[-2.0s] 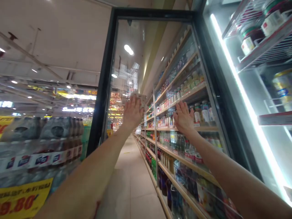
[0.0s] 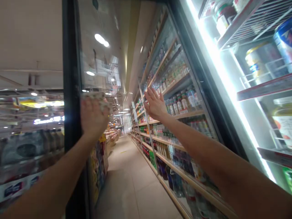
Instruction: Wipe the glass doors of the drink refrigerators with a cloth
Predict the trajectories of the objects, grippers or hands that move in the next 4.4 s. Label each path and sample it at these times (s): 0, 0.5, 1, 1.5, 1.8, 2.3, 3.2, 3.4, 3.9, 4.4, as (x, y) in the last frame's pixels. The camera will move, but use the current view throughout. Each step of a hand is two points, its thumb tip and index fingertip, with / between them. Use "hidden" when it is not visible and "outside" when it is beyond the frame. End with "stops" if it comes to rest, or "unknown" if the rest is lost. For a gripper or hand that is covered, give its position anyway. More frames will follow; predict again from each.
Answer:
grey patterned cloth: (97, 103) (95, 99) (123, 102) (130, 100) (134, 96) (151, 93) (162, 102) (185, 92) (183, 90) (167, 93)
left hand: (112, 109)/(103, 99) (112, 107)/(97, 96) (127, 103)/(114, 92) (137, 106)/(129, 95) (129, 114)/(115, 97) (128, 113)/(116, 102) (130, 116)/(118, 104) (134, 125)/(123, 112) (135, 128)/(125, 116) (135, 129)/(125, 116)
right hand: (144, 102)/(144, 93) (144, 100)/(145, 91) (146, 98)/(145, 88) (146, 101)/(144, 90) (125, 110)/(123, 99) (152, 101)/(147, 93) (166, 114)/(160, 106) (176, 103)/(174, 94) (173, 99)/(173, 90) (164, 107)/(160, 98)

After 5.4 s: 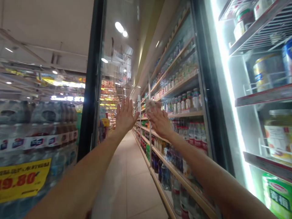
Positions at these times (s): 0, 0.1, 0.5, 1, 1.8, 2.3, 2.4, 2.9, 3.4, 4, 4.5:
grey patterned cloth: (153, 108) (159, 107) (167, 114) (185, 109) (192, 121) (174, 124) (173, 127) (174, 128) (189, 129) (170, 142) (169, 153)
left hand: (139, 113)/(132, 101) (139, 113)/(132, 101) (139, 114)/(132, 103) (140, 125)/(135, 113) (144, 130)/(140, 118) stops
right hand: (156, 119)/(152, 111) (161, 118)/(157, 110) (167, 125)/(164, 117) (174, 122)/(174, 112) (184, 128)/(187, 119) (172, 132)/(169, 120) (174, 134)/(170, 123) (170, 135)/(169, 123) (182, 131)/(186, 119) (171, 150)/(168, 138) (169, 159)/(164, 148)

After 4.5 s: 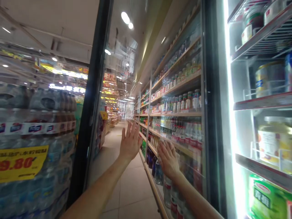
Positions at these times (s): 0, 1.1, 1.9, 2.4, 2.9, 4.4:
grey patterned cloth: (164, 148) (184, 163) (159, 155) (135, 150) (129, 153) (111, 142)
left hand: (141, 137)/(139, 125) (142, 153)/(140, 140) (165, 162)/(165, 149) (139, 158)/(138, 148) (133, 159)/(132, 148) (117, 145)/(112, 135)
right hand: (163, 154)/(160, 143) (180, 165)/(184, 154) (165, 163)/(166, 147) (172, 150)/(174, 139) stops

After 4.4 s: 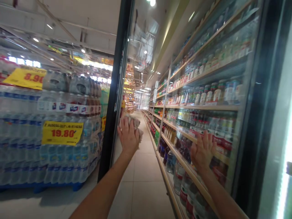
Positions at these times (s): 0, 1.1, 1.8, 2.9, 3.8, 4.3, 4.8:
grey patterned cloth: (132, 125) (165, 132) (160, 122) (140, 104) (141, 93) (149, 89) (148, 88)
left hand: (137, 129)/(133, 119) (166, 140)/(167, 130) (162, 129)/(163, 118) (146, 108)/(143, 98) (148, 97)/(146, 87) (156, 93)/(154, 82) (154, 91)/(152, 81)
right hand: (193, 142)/(198, 132) (193, 143)/(198, 132) (193, 143)/(198, 132) (185, 131)/(187, 119) (182, 118)/(184, 107) stops

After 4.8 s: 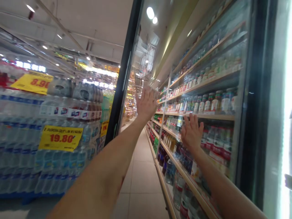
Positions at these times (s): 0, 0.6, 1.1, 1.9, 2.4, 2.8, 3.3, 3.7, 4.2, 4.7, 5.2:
grey patterned cloth: (149, 97) (144, 100) (138, 95) (173, 116) (167, 130) (155, 136) (153, 149) (125, 147) (146, 156) (166, 140) (177, 125)
left hand: (155, 101)/(154, 91) (151, 105)/(149, 95) (144, 99)/(139, 89) (173, 124)/(177, 114) (165, 136)/(167, 126) (156, 143)/(158, 134) (154, 156)/(157, 146) (130, 154)/(130, 144) (145, 165)/(151, 157) (163, 152)/(170, 143) (177, 138)/(182, 128)
right hand: (182, 127)/(184, 116) (182, 127)/(183, 115) (182, 127)/(183, 116) (182, 127)/(184, 116) (182, 128)/(184, 117) (180, 140)/(183, 129) (170, 151)/(170, 140) (171, 151)/(171, 140) (171, 151)/(171, 140) (182, 155)/(182, 144) (197, 156)/(200, 144)

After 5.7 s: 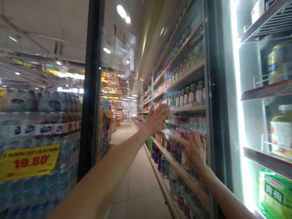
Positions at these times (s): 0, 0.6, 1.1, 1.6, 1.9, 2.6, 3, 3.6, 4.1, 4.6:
grey patterned cloth: (163, 113) (162, 126) (152, 117) (133, 109) (120, 113) (115, 120) (154, 114) (129, 94) (115, 108) (110, 131)
left hand: (166, 124)/(169, 114) (160, 133)/(167, 126) (151, 124)/(157, 116) (134, 116)/(136, 106) (126, 118)/(123, 108) (121, 125)/(118, 114) (155, 122)/(159, 112) (134, 100)/(133, 90) (122, 113)/(120, 103) (115, 140)/(114, 129)
right hand: (187, 145)/(188, 133) (179, 141)/(179, 130) (169, 134)/(167, 123) (165, 132)/(165, 121) (166, 132)/(165, 121) (165, 132)/(165, 121) (167, 131)/(166, 120) (163, 121)/(162, 110) (162, 124)/(162, 113) (157, 132)/(156, 121)

